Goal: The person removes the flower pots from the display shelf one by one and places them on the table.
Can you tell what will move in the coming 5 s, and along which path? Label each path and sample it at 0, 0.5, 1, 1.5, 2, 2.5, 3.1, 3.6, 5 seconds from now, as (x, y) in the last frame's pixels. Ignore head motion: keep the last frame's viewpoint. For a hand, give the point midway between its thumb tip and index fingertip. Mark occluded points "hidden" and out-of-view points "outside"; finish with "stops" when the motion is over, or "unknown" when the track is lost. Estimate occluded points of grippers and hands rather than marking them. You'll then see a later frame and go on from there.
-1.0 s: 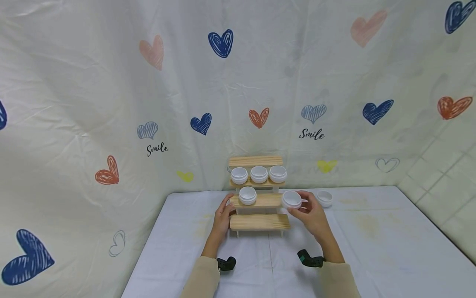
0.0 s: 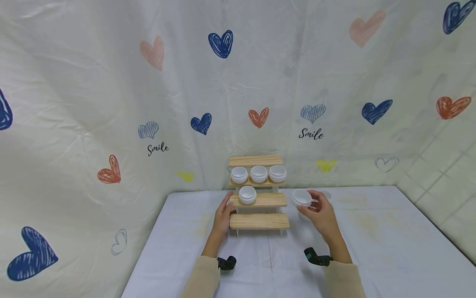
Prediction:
small white flower pot: (302, 199) (304, 198) (312, 198) (316, 202) (319, 202) (321, 203) (324, 205) (327, 207) (330, 210)
right hand: (308, 200) (311, 199) (319, 198) (323, 202) (326, 202) (329, 203) (332, 205) (334, 207) (338, 210)

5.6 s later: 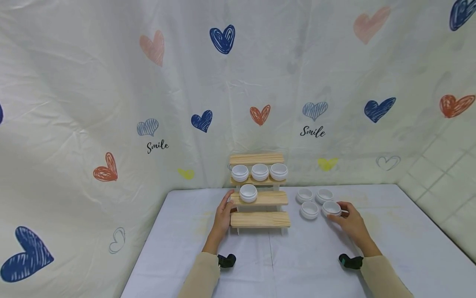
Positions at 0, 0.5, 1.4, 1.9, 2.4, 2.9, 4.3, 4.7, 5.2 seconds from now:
right hand: (340, 210) (339, 211) (340, 211) (339, 211) (339, 211) (343, 208) (303, 185) (296, 177) (290, 173)

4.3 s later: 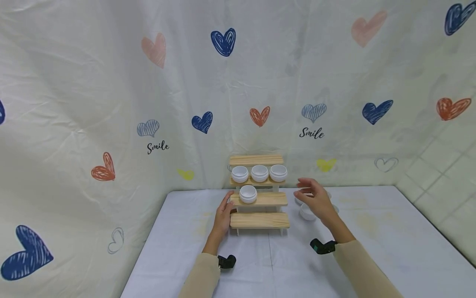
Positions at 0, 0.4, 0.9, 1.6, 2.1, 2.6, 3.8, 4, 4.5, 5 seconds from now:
small white flower pot: (278, 173) (278, 173) (278, 173) (279, 173) (279, 173) (281, 175) (289, 185) (291, 190) (297, 200) (300, 205)
right hand: (302, 186) (295, 178) (290, 174) (285, 172) (286, 172) (288, 174) (295, 186) (298, 191) (303, 201) (306, 205)

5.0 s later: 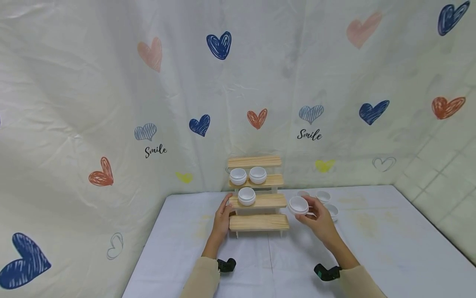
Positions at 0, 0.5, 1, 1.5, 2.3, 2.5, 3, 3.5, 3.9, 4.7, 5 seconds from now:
small white flower pot: (298, 206) (301, 210) (306, 217) (310, 221) (312, 225) stops
right hand: (305, 207) (308, 211) (313, 217) (317, 221) (320, 225) (320, 226) (321, 226) (321, 228) stops

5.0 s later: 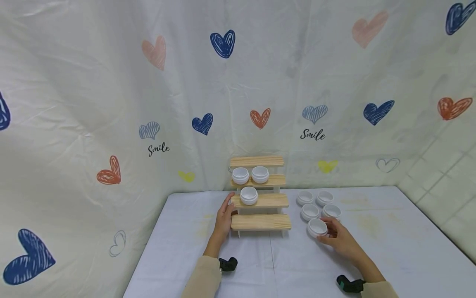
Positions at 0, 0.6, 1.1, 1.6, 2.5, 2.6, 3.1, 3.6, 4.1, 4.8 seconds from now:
right hand: (325, 229) (327, 228) (332, 219) (314, 215) (285, 188) (284, 186) (276, 175) (271, 173) (268, 174) (266, 175)

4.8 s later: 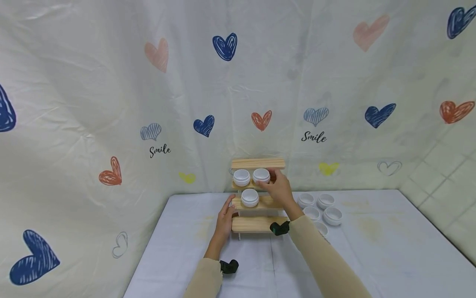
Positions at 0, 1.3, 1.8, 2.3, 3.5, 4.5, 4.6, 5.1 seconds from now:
small white flower pot: (261, 176) (263, 177) (265, 176) (265, 176) (269, 182) (278, 208) (279, 209) (282, 212)
right hand: (267, 177) (268, 177) (270, 176) (271, 176) (276, 181) (284, 208) (284, 209) (288, 212)

